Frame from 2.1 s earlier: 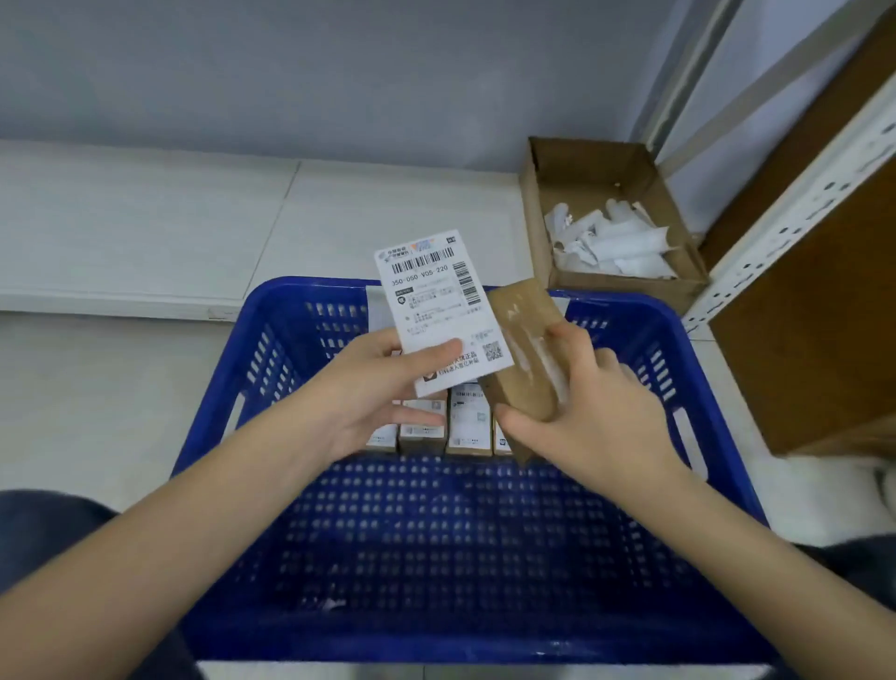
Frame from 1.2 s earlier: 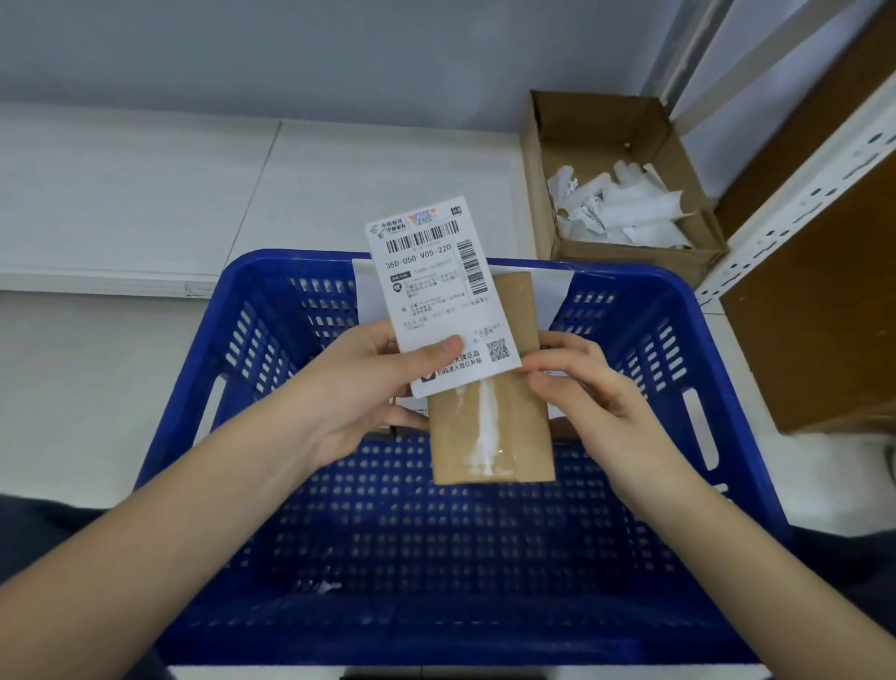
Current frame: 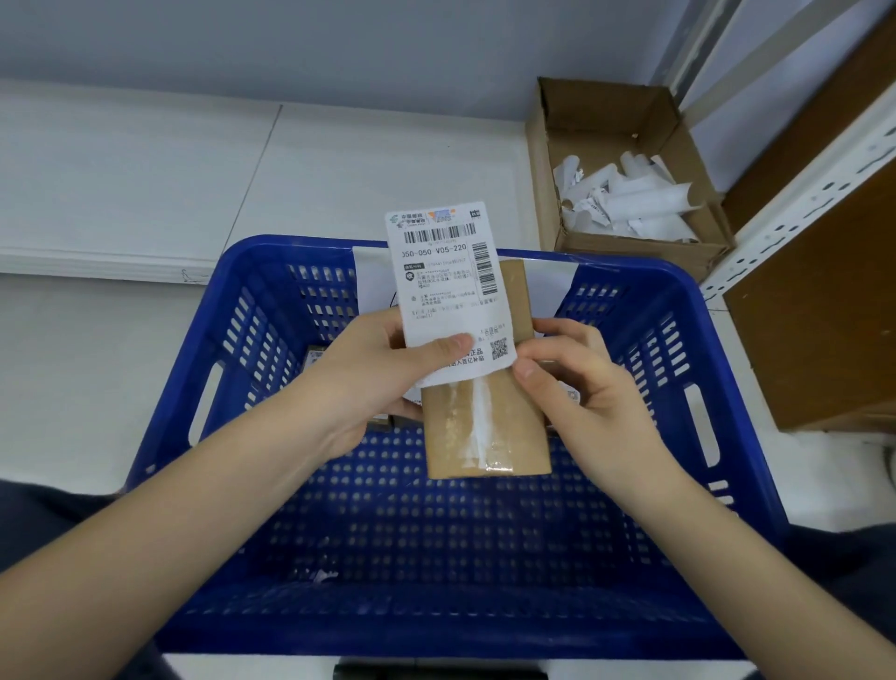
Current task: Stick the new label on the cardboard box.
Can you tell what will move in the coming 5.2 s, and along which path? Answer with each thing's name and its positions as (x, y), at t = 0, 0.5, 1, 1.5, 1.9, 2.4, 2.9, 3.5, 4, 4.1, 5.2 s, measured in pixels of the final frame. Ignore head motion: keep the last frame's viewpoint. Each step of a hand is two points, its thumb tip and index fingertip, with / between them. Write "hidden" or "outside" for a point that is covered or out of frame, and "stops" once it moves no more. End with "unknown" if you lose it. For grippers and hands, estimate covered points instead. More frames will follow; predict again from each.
small taped cardboard box: (483, 372) (483, 381) (488, 384) (490, 388) (491, 390) (482, 392) (497, 407) (485, 417) (502, 397) (510, 386) (530, 336)
printed shipping label: (449, 293) (466, 307) (466, 308) (463, 311) (464, 316) (449, 308) (490, 326) (479, 325) (453, 331) (433, 322) (512, 291)
translucent label backing paper: hidden hidden hidden hidden hidden (488, 363) (502, 381) (492, 382) (497, 341) (499, 330) (580, 264)
left hand: (473, 337)/(474, 317) (500, 370)/(503, 348) (499, 366)/(504, 352) (496, 364)/(503, 353) (496, 367)/(504, 354) (481, 349)/(477, 362) (490, 376)/(484, 386) (466, 374)/(502, 384) (437, 331)/(384, 330) (419, 316)/(400, 294) (494, 302)/(491, 292)
right hand: (521, 369)/(500, 366) (508, 367)/(492, 360) (502, 371)/(490, 363) (503, 373)/(491, 362) (500, 374)/(491, 364) (495, 380)/(481, 374) (514, 373)/(493, 368) (492, 388)/(480, 372) (514, 373)/(505, 362) (525, 363)/(516, 348) (566, 300)/(554, 294)

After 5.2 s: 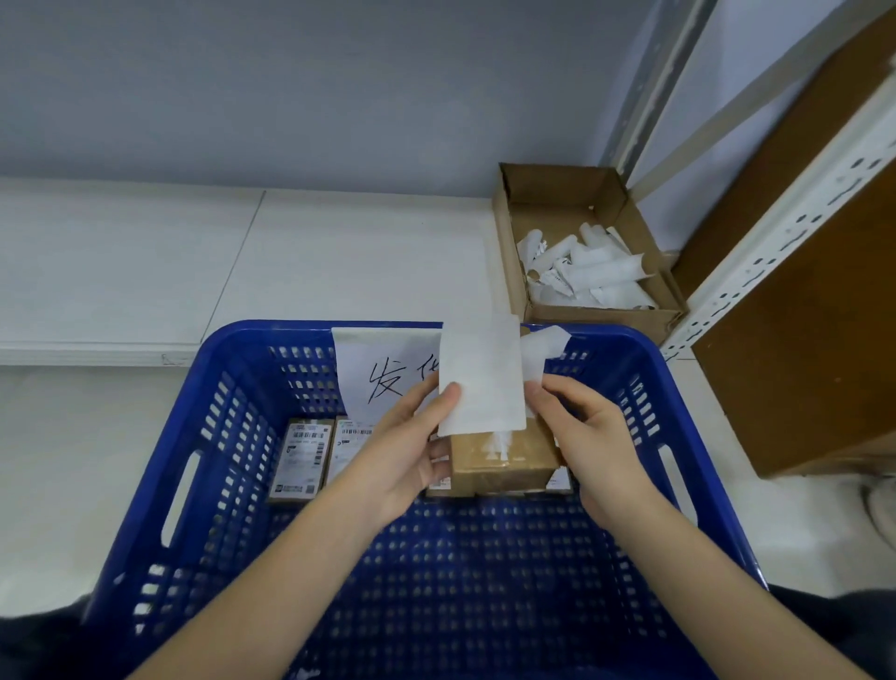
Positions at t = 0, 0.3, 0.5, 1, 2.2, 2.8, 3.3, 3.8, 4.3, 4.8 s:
small taped cardboard box: (501, 418) (491, 342) (494, 303) (488, 291) (498, 374) (517, 351) (507, 360) (508, 346) (474, 360) (469, 363)
printed shipping label: (482, 374) (487, 310) (495, 285) (487, 275) (438, 292) (512, 312) (499, 317) (459, 334) (463, 351) (467, 360)
translucent label backing paper: (540, 352) (537, 297) (560, 249) (574, 271) stops
left hand: (464, 389)/(463, 373) (464, 325)/(451, 303) (472, 289)/(458, 265) (466, 276)/(455, 253) (413, 338)/(417, 351) (523, 374)/(507, 352) (498, 294)/(481, 304) (440, 330)/(445, 345) (440, 342)/(443, 353) (444, 337)/(440, 353)
right hand: (531, 383)/(520, 377) (534, 314)/(523, 315) (580, 252)/(574, 249) (591, 257)/(602, 254) (509, 370)/(497, 378) (524, 337)/(518, 340) (515, 353)/(510, 330) (514, 375)/(539, 308) (520, 380)/(516, 334) (516, 375)/(515, 338)

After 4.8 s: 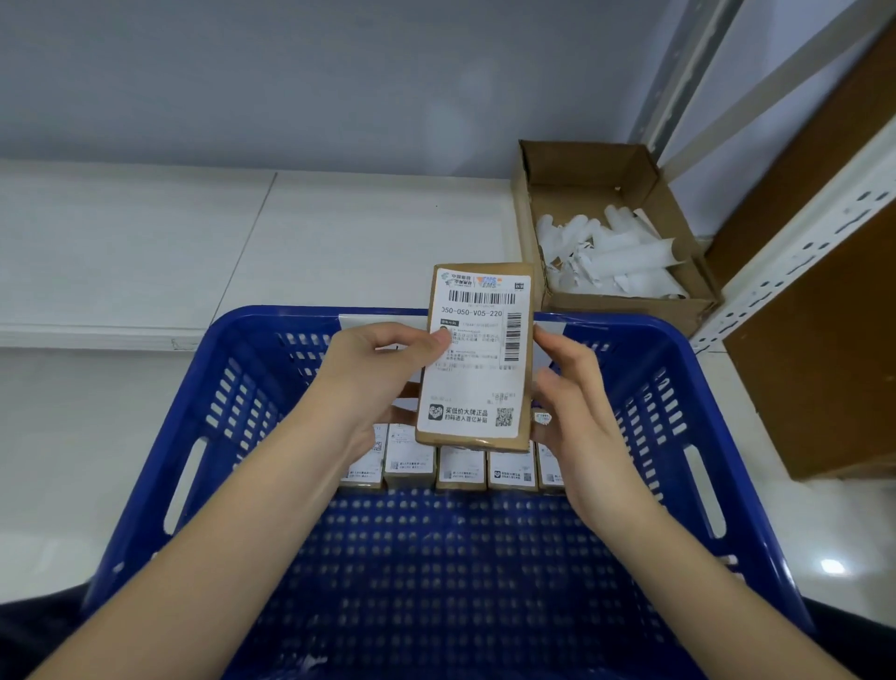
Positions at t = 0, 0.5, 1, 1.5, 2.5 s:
small taped cardboard box: (477, 356) (476, 365) (481, 383) (467, 392) (307, 514)
printed shipping label: (476, 353) (476, 365) (479, 382) (465, 386) (307, 514)
left hand: (451, 327)/(447, 345) (448, 334)/(429, 364) (517, 397)/(508, 316) (441, 338)/(413, 284) (337, 525)/(271, 474)
right hand: (529, 370)/(529, 329) (499, 409)/(553, 317) (495, 418)/(533, 344) (480, 407)/(524, 327) (360, 470)/(375, 447)

